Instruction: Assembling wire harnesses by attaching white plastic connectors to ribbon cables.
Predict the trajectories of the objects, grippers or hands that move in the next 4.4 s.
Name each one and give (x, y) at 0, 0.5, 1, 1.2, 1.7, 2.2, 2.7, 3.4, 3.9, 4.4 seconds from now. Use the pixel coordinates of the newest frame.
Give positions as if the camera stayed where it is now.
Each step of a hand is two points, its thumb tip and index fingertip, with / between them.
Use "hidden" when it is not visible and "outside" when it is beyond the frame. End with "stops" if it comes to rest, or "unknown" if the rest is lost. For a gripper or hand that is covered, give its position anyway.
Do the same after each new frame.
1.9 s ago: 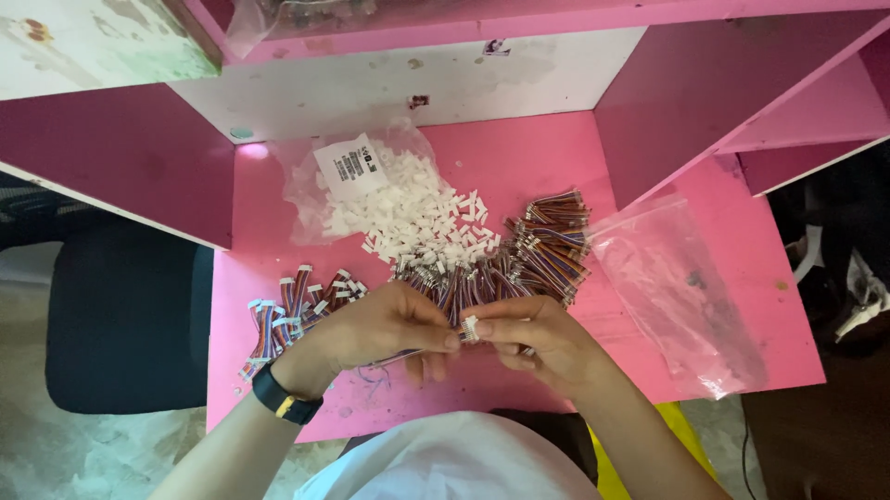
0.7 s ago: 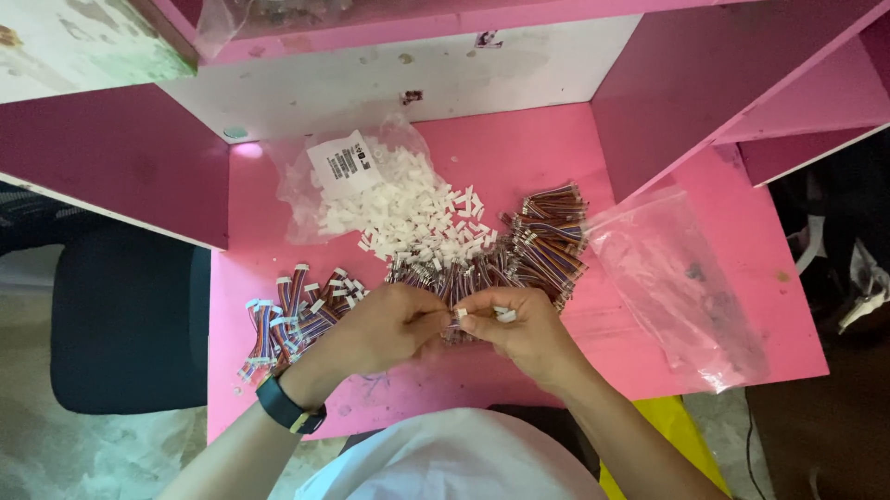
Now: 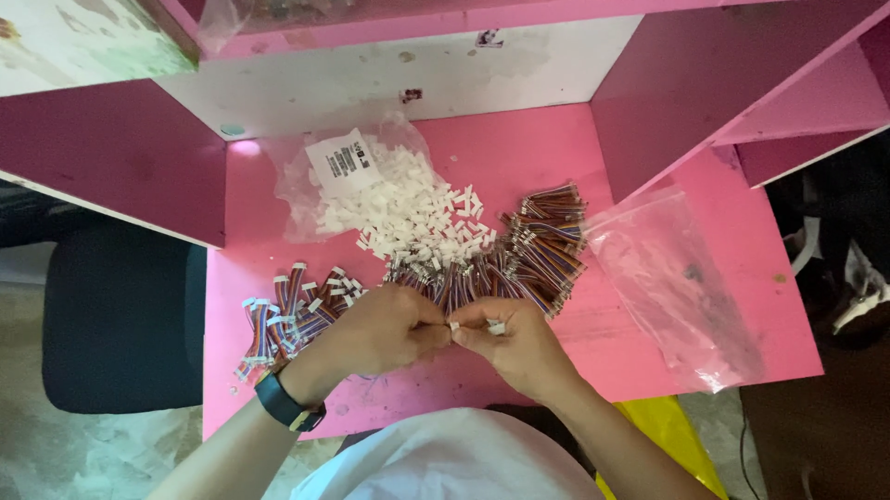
multicolored ribbon cable: (426, 340) (430, 318) (327, 328) stops
multicolored ribbon cable: hidden hidden hidden (562, 254) (565, 264) (480, 287) (466, 315) (468, 340) (439, 321) (431, 337)
white plastic connector: (455, 326) (461, 307) (408, 306) (386, 306) (331, 305) stops
white plastic connector: hidden hidden hidden hidden hidden hidden hidden hidden (489, 291) (473, 315)
handful of white connectors: (496, 328) (504, 314) hidden hidden hidden (525, 351) hidden hidden (509, 324) (509, 341)
left hand: (437, 339)/(436, 346) (445, 319)/(450, 312) (333, 306)/(334, 312) (340, 301)/(335, 288) (430, 302)/(440, 300) (482, 300)/(476, 314) (476, 301)/(487, 311) (482, 316)/(490, 340) (452, 305)/(463, 314) (457, 326)/(468, 335)
right hand: (457, 337)/(447, 325) (464, 321)/(462, 304) (554, 271)/(558, 270) (564, 265)/(581, 259) (588, 270)/(589, 277) (503, 317)/(512, 350) (508, 314)/(498, 327) (479, 288)/(475, 295) (494, 294)/(471, 286) (483, 318)/(471, 311)

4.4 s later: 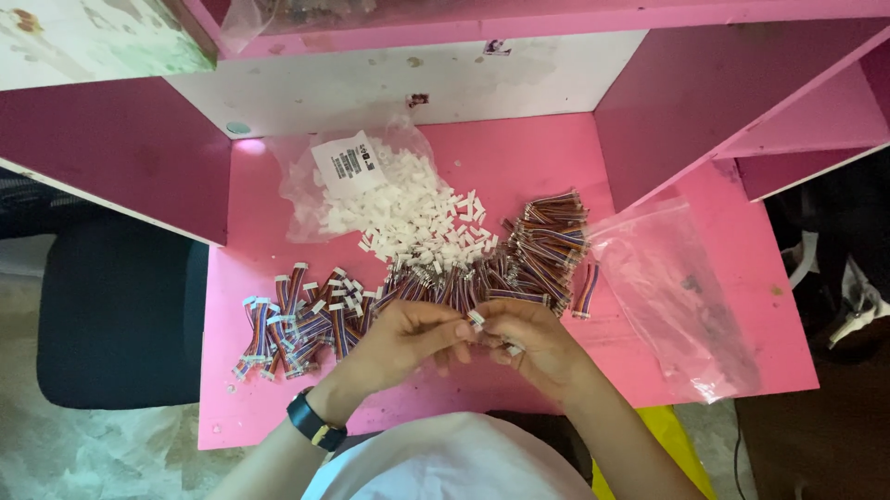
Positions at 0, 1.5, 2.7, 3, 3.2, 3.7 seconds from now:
multicolored ribbon cable: (435, 342) (420, 354) (441, 341) stops
handful of white connectors: (512, 347) (516, 328) (515, 318) (515, 319) (512, 322) (509, 325)
left hand: (461, 331)/(472, 340) (460, 347)/(463, 354) (456, 319)/(454, 345) (460, 326)/(456, 347) (459, 326)/(458, 347) (462, 329)/(455, 361)
right hand: (487, 323)/(474, 315) (485, 340)/(476, 321) (482, 329)/(475, 314) (482, 331)/(475, 316) (481, 334)/(473, 320) (475, 337)/(471, 322)

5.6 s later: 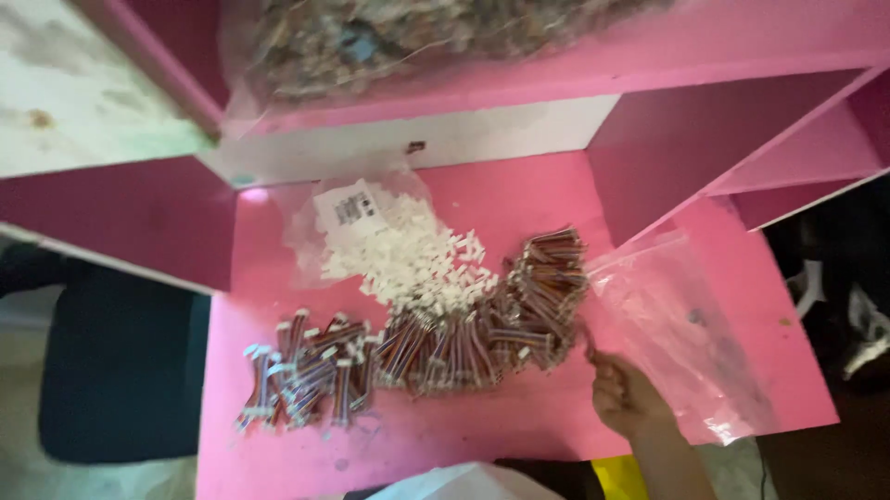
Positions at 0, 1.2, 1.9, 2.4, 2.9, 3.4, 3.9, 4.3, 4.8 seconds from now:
multicolored ribbon cable: (585, 337) (460, 392) (429, 387) (425, 411) (414, 411) (401, 423) (399, 420) (401, 416) (404, 414)
white plastic connector: hidden hidden hidden (482, 358) (467, 379) (468, 391) stops
handful of white connectors: hidden (527, 376) (514, 379) (503, 384) (500, 406) (511, 413) (511, 410) (513, 408) (507, 395)
right hand: (605, 353)/(597, 353) (493, 344)/(482, 356) (502, 360)/(486, 340) (493, 359)/(471, 341) (474, 386)/(461, 374) (481, 392)/(464, 382) stops

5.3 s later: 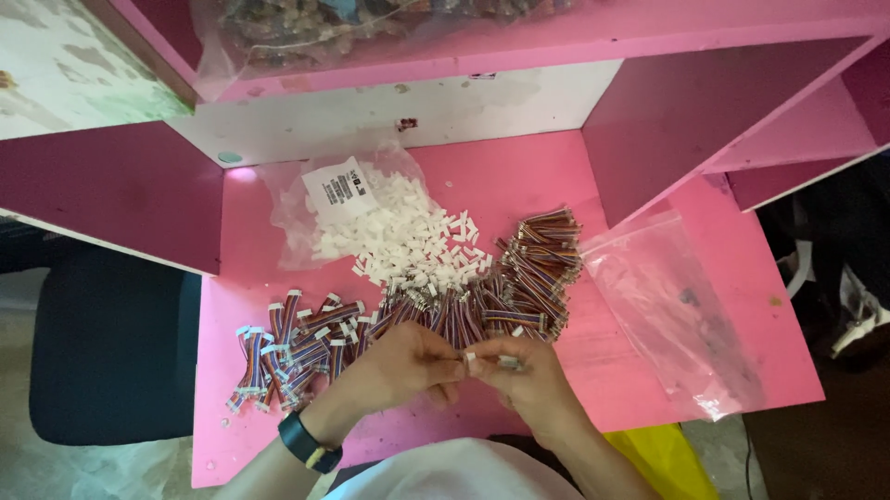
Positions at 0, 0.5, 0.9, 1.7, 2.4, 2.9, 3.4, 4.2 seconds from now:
multicolored ribbon cable: (428, 378) (436, 367) (433, 371) (434, 362) (436, 350) (426, 356) (353, 371) (341, 379)
multicolored ribbon cable: (513, 317) (513, 317) (513, 317) (513, 317) (513, 317) (513, 317) (521, 318) (463, 318)
white plastic connector: (470, 357) (469, 350) (464, 358) (461, 350) (469, 334) (455, 347) (364, 343) (359, 354)
left hand: (457, 373)/(459, 386) (449, 365)/(444, 387) (442, 370)/(439, 383) (439, 362)/(434, 375) (451, 353)/(450, 350) (433, 358)/(434, 354) (360, 331)/(356, 317) (478, 342)/(491, 345)
right hand: (473, 369)/(468, 357) (476, 363)/(468, 347) (469, 372)/(464, 358) (468, 363)/(461, 349) (479, 345)/(470, 331) (472, 349)/(461, 343) (552, 340)/(553, 331) (489, 353)/(481, 345)

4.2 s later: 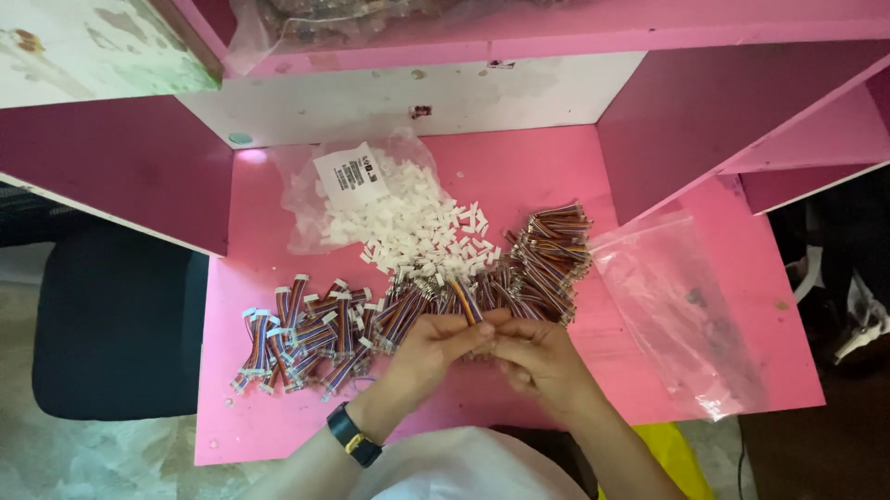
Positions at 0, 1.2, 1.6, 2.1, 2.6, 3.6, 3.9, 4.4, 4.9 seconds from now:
multicolored ribbon cable: (470, 308) (431, 343) (438, 366) (439, 364) (421, 367) (429, 357) (431, 359) (444, 362) (446, 345)
white plastic connector: hidden (497, 334) (477, 332) (486, 340) (482, 343) (478, 339) (479, 341) (482, 334) (477, 329)
handful of white connectors: hidden (511, 354) (522, 364) (519, 365) (530, 361) (519, 338) (516, 335) (513, 340) (507, 336)
left hand: (484, 333)/(496, 337) (447, 320)/(461, 328) (461, 348)/(474, 356) (474, 356)/(485, 363) (462, 354)/(469, 365) (459, 345)/(464, 360) (461, 347)/(466, 355) (464, 350)/(469, 367) (459, 348)/(454, 364)
right hand: (493, 344)/(485, 336) (503, 320)/(477, 305) (495, 335)/(472, 322) (493, 349)/(464, 321) (498, 341)/(477, 327) (486, 346)/(477, 332) (482, 345)/(478, 333) stops

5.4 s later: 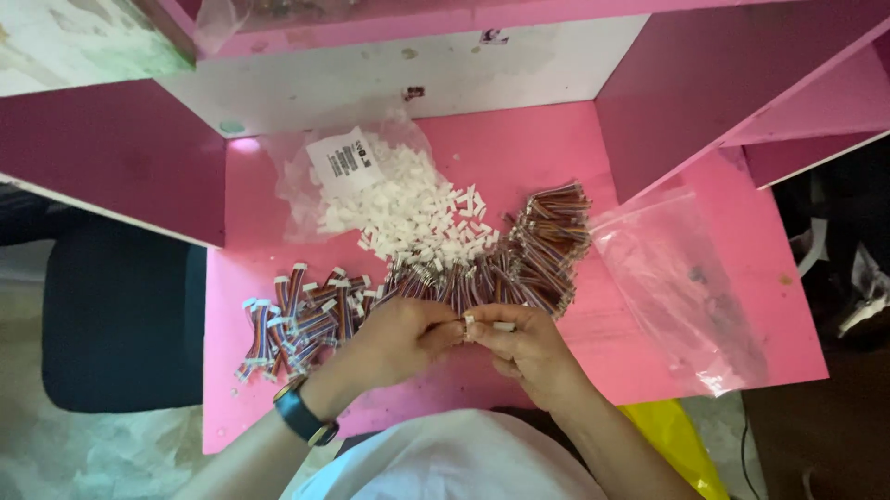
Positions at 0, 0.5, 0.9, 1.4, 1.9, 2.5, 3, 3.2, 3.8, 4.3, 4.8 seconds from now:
multicolored ribbon cable: (439, 333) (445, 323) (367, 319) (347, 324) (326, 329) stops
multicolored ribbon cable: hidden hidden hidden (548, 280) (489, 286) (469, 304) (463, 340) (464, 346) (464, 345) (443, 328) (440, 321)
white plastic connector: (469, 319) (474, 314) (397, 308) (377, 310) (355, 311) stops
handful of white connectors: (503, 326) hidden hidden hidden (520, 353) hidden hidden hidden hidden (516, 323) (521, 334)
left hand: (450, 335)/(447, 341) (458, 319)/(458, 321) (389, 314)/(391, 315) (387, 302)/(392, 298) (480, 311)/(489, 304) (471, 309)/(482, 311) (483, 319)/(480, 343) (487, 323)/(480, 350) (481, 319)/(488, 339) (462, 306)/(473, 310) (457, 311)/(468, 311)
right hand: (476, 335)/(467, 319) (472, 323)/(469, 308) (510, 311)/(511, 316) (570, 295)/(572, 296) (504, 317)/(491, 330) (477, 349)/(463, 360) (489, 286)/(480, 300) (489, 287)/(501, 321) (477, 291)/(477, 300) (506, 281)/(483, 266) (510, 291)/(485, 293)

